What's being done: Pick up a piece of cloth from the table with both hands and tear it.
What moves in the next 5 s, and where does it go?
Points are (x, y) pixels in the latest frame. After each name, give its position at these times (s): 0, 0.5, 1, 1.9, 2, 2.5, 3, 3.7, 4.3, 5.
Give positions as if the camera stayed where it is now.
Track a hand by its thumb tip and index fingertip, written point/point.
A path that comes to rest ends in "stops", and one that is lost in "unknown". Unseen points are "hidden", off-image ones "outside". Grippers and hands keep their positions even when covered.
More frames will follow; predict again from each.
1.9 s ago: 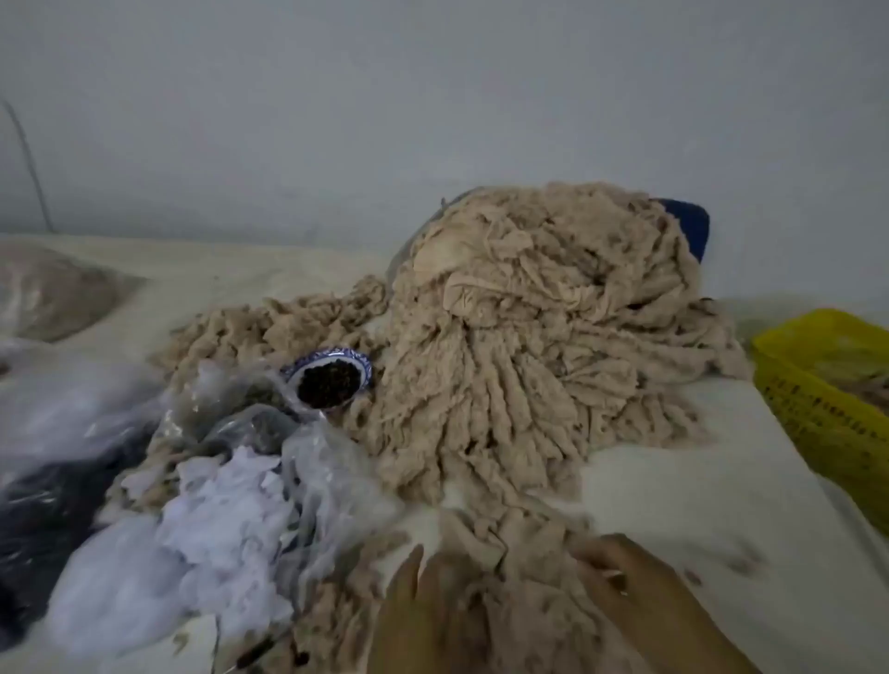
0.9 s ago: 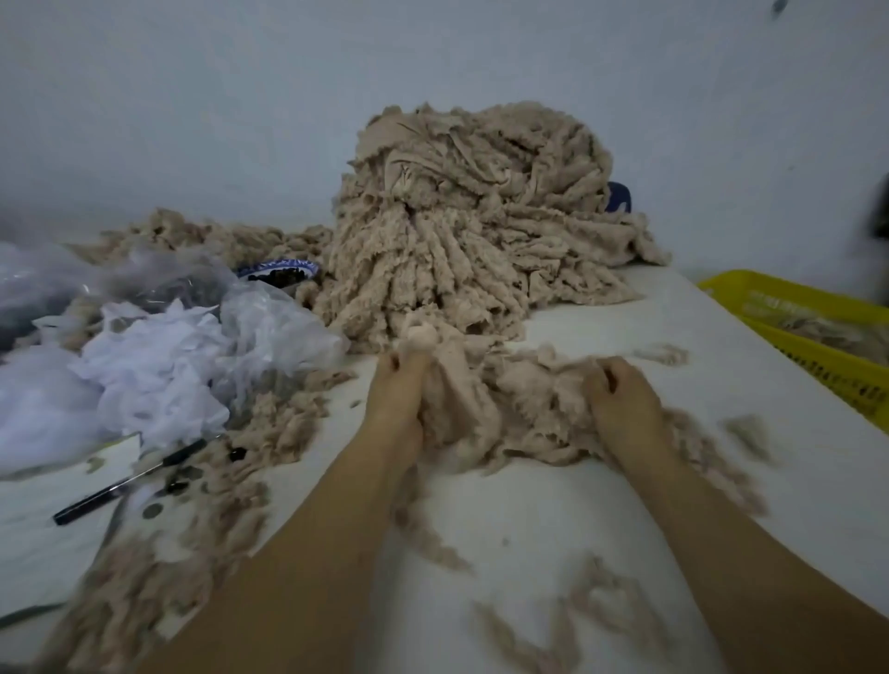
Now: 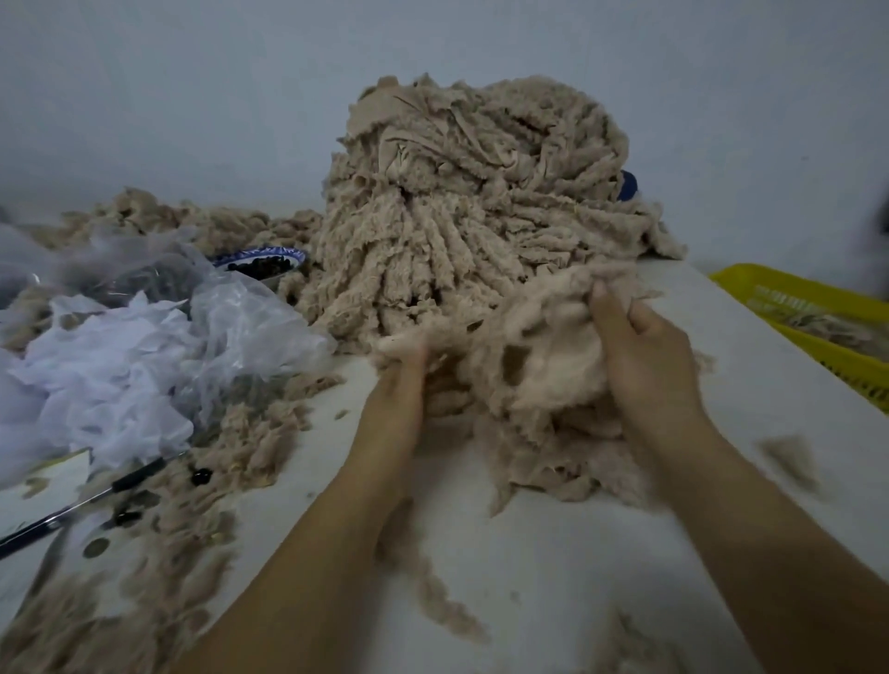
beige fuzzy cloth piece: (535, 382) (494, 412) (469, 407) (469, 390) (461, 396) (477, 398) (451, 406) (460, 393) (490, 413) (502, 412)
left hand: (417, 328)/(455, 360) (477, 370)/(475, 374) (388, 346)/(418, 364) (347, 318)/(407, 313) (334, 323)/(384, 314) (368, 335)/(416, 331) (397, 346)/(442, 344) (368, 337)/(406, 324) (417, 327)/(533, 353) (455, 394)/(456, 394)
right hand: (595, 287)/(592, 346) (544, 350)/(515, 358) (514, 385)/(528, 399) (552, 356)/(553, 377) (598, 333)/(585, 355) (574, 329)/(581, 384) (512, 370)/(511, 391) (539, 340)/(532, 388) (455, 404)/(455, 370) (550, 349)/(550, 376)

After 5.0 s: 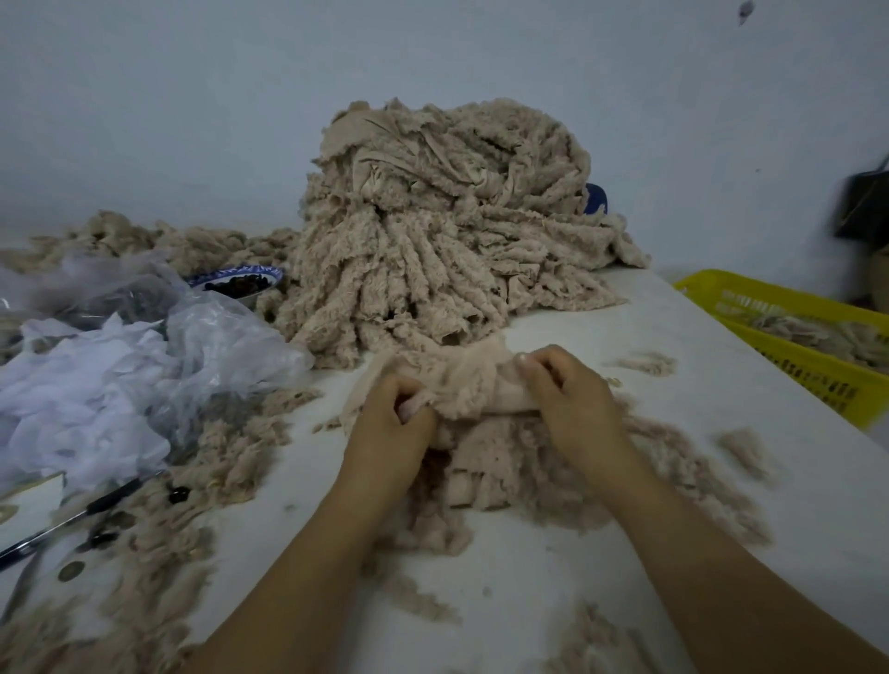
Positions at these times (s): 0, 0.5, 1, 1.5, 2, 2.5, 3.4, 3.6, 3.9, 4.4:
beige fuzzy cloth piece: (475, 417) (480, 430) (453, 430) (485, 452) (469, 417) (414, 405) (410, 370) (358, 373) (341, 382) (396, 368)
left hand: (430, 402)/(430, 401) (418, 357)/(454, 376) (428, 357)/(488, 361) (502, 456)/(495, 425) (468, 373)/(474, 378) (306, 344)/(341, 328) (393, 344)/(432, 351) (284, 334)/(306, 310) (291, 359)/(297, 342) (342, 360)/(348, 373)
right hand: (517, 355)/(518, 381) (551, 333)/(526, 342) (443, 407)/(445, 387) (506, 369)/(512, 372) (505, 349)/(498, 351) (522, 351)/(518, 371) (428, 426)/(433, 393) (475, 393)/(481, 414) (465, 381)/(466, 389) (510, 276)/(509, 296)

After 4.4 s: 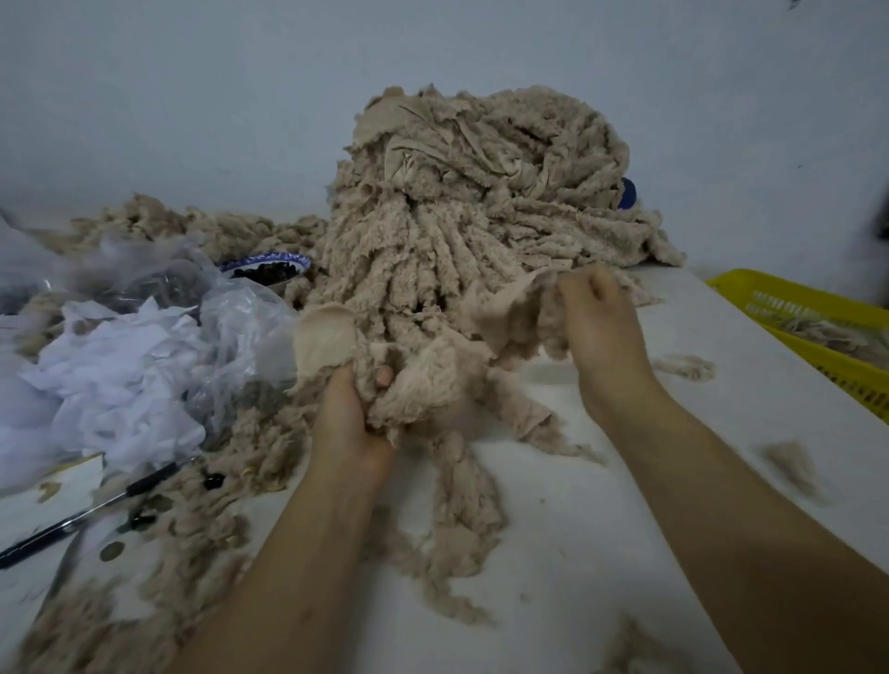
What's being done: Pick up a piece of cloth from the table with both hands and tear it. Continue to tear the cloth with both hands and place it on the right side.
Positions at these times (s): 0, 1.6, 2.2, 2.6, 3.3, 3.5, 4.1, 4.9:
beige fuzzy cloth piece: (438, 368) (428, 396) (457, 394) (588, 363) (795, 378) stops
beige fuzzy cloth strip: hidden hidden hidden hidden (465, 400) (432, 412) (504, 410) (485, 448)
left hand: (375, 355)/(384, 370) (386, 355)/(427, 359) unknown
right hand: (554, 274)/(552, 295) (493, 381)/(487, 343) (474, 390)/(474, 357) (602, 326)/(601, 352) (491, 409)/(499, 418) (469, 454)/(498, 457) (516, 394)/(521, 405) (467, 404)/(461, 384)

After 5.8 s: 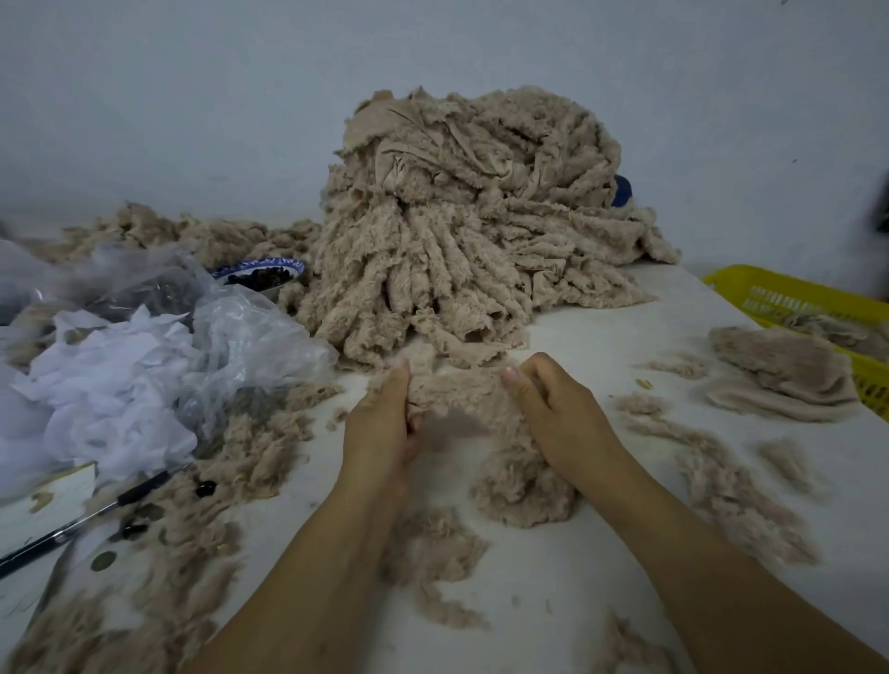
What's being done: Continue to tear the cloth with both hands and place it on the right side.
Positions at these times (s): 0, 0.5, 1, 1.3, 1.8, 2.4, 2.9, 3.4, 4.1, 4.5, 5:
beige fuzzy cloth strip: (493, 438) (501, 450) (496, 460) (496, 461) (493, 456) (489, 470) (482, 461) (508, 426) (540, 424) (506, 446) (519, 449)
left hand: (402, 356)/(417, 388) (426, 347)/(459, 350) (477, 382)/(483, 395) (447, 387)/(467, 386) (440, 364)/(485, 382) (483, 373)/(512, 393) (415, 368)/(456, 378) (459, 359)/(500, 361) (422, 348)/(446, 380) (449, 366)/(450, 408) (440, 349)/(486, 386)
right hand: (502, 369)/(518, 396) (486, 381)/(493, 410) (497, 383)/(491, 405) (504, 387)/(508, 416) (526, 375)/(525, 411) (479, 386)/(492, 402) (472, 401)/(513, 423) (555, 363)/(550, 381) (571, 332)/(560, 361) (510, 361)/(513, 386) (518, 354)/(500, 358)

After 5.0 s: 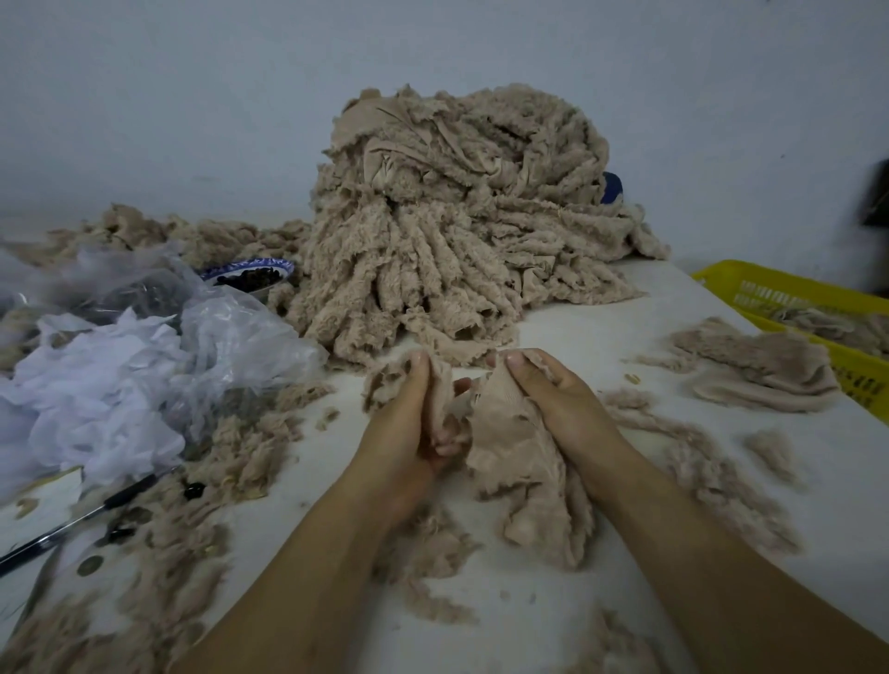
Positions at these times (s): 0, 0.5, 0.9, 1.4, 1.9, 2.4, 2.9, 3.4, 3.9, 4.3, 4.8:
beige fuzzy cloth strip: (507, 445) (519, 433) (527, 411) (490, 412) (524, 402) (489, 410) (437, 411) (410, 378) (460, 392) (382, 361) (455, 419)
left hand: (427, 346)/(474, 383) (471, 372)/(472, 408) (450, 357)/(476, 399) (464, 372)/(476, 400) (446, 358)/(464, 375) (465, 391)/(444, 431) (421, 360)/(445, 378) (363, 347)/(436, 340) (451, 371)/(468, 381) (377, 354)/(404, 348) (422, 372)/(446, 368)
right hand: (505, 350)/(487, 355) (551, 339)/(539, 349) (564, 334)/(543, 333) (516, 338)/(480, 355) (561, 330)/(537, 345) (571, 349)/(561, 335) (441, 420)/(449, 432) (552, 330)/(536, 340) (480, 369)/(461, 388) (561, 323)/(547, 370) (469, 387)/(498, 425)

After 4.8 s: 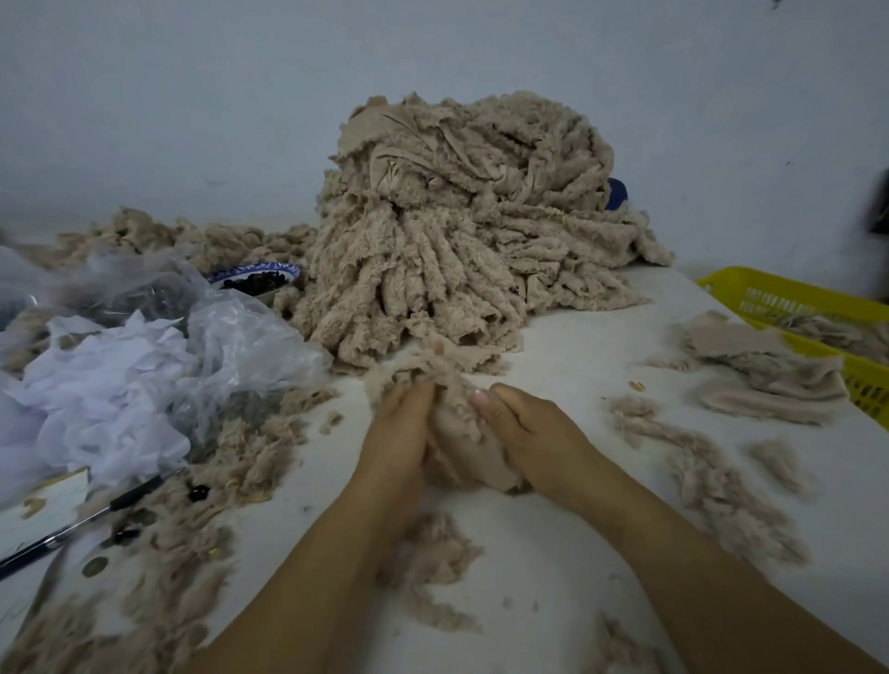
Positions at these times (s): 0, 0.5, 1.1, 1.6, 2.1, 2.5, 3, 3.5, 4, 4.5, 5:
beige fuzzy cloth strip: (458, 424) (472, 392) (487, 388) (675, 317) stops
small beige cloth piece: hidden hidden hidden (466, 351) (466, 351) (466, 351) (479, 350) (538, 408) (489, 442) (497, 424) (671, 306)
clump of beige fluff scraps: (725, 497) (725, 497) (725, 497) (670, 518) (624, 535) (593, 603) (606, 589) stops
left hand: (426, 376)/(450, 373) (363, 357)/(377, 364) (465, 366)/(508, 377) (487, 408)/(503, 402) (474, 371)/(508, 401) (562, 389)/(572, 381) (482, 361)/(476, 364) (549, 413)/(559, 433) (483, 364)/(516, 399) (473, 355)/(519, 371) (504, 349)/(509, 346)
right hand: (473, 392)/(501, 431) (570, 344)/(555, 374) (493, 391)/(487, 382) (637, 344)/(611, 359) (631, 315)/(587, 347) (608, 375)/(579, 386) (561, 370)/(544, 404) (540, 371)/(519, 400) (485, 414)/(494, 451) (477, 400)/(499, 389) (637, 343)/(634, 325)

